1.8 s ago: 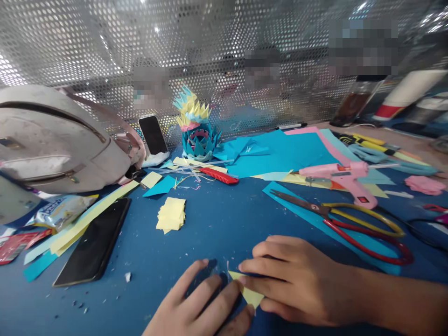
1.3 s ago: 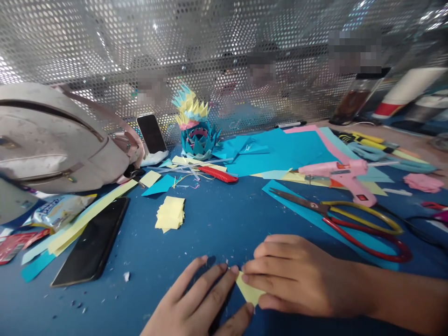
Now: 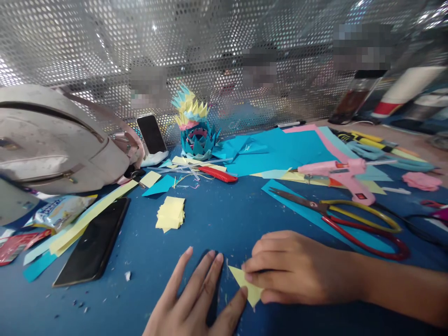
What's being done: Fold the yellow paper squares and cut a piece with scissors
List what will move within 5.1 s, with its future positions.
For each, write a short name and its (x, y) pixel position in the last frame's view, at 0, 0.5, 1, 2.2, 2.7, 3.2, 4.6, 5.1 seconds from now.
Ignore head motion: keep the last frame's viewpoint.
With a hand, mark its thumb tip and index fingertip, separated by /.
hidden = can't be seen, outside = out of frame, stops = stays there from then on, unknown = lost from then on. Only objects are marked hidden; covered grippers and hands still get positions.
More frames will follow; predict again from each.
left hand: (234, 322)/(249, 289) (235, 317)/(249, 290) (235, 323)/(261, 307) (229, 316)/(243, 294) unknown
right hand: (266, 300)/(249, 283) (266, 297)/(251, 282) (269, 307)/(250, 280) (267, 286)/(257, 289) (265, 296)/(262, 294) (266, 301)/(262, 295) stops

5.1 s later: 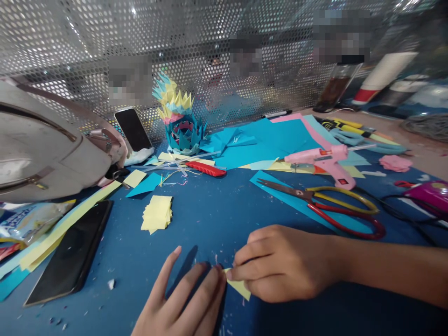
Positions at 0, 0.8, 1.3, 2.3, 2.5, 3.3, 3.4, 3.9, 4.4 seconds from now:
small folded yellow paper: (239, 283) (238, 282) (240, 284) (249, 293) (251, 291) (225, 255) (222, 253) (184, 265) (184, 284)
scissors with red and yellow handles: (316, 200) (316, 200) (316, 200) (316, 200) (316, 200) (325, 201) (340, 207) (295, 286) (296, 317)
left hand: (216, 304)/(227, 279) (225, 311)/(240, 290) outside/(241, 295) (246, 285)/(241, 279) (250, 293)/(246, 281) (248, 271)/(237, 269) (237, 258)/(242, 266) (188, 251)/(208, 286) (184, 272)/(192, 330)
right hand: (254, 293)/(253, 286) (259, 301)/(247, 285) (263, 289)/(239, 276) (287, 303)/(268, 289) (306, 263)/(286, 257) (365, 223)/(377, 223) (362, 234)/(379, 238) unknown

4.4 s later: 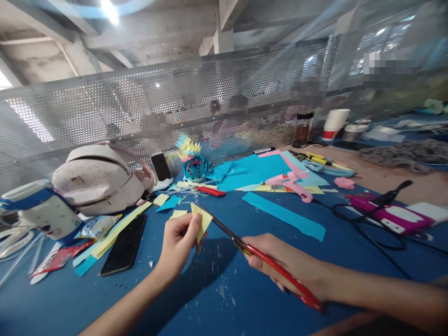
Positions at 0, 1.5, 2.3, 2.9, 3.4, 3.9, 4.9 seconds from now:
small folded yellow paper: (201, 220) (206, 222) (206, 222) (205, 222) (211, 228) (212, 227) (218, 234)
left hand: (201, 213)/(204, 241) (206, 215)/(205, 244) (206, 215)/(206, 245) (206, 213)/(207, 243) (212, 218)/(213, 251) (212, 218)/(214, 251) (217, 222)/(223, 253)
right hand: (242, 262)/(261, 269) (246, 262)/(263, 270) (241, 260)/(266, 271) (242, 267)/(259, 272) (246, 272)/(247, 275) (244, 268)/(248, 278) (245, 256)/(247, 266)

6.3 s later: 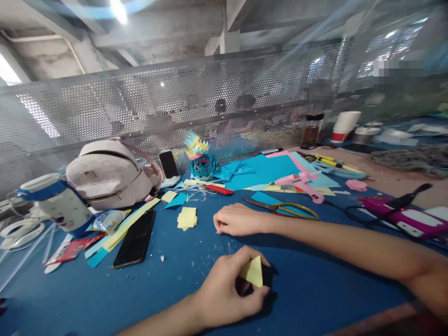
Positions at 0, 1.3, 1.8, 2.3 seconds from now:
small folded yellow paper: (253, 272) (229, 230) (234, 233) (251, 250)
left hand: (267, 296)/(271, 271) (241, 233)/(235, 215) (234, 223)/(233, 216) (242, 243)/(243, 247)
right hand: (221, 226)/(220, 231) (232, 223)/(237, 237) (238, 227)/(243, 231) (252, 241)/(251, 242)

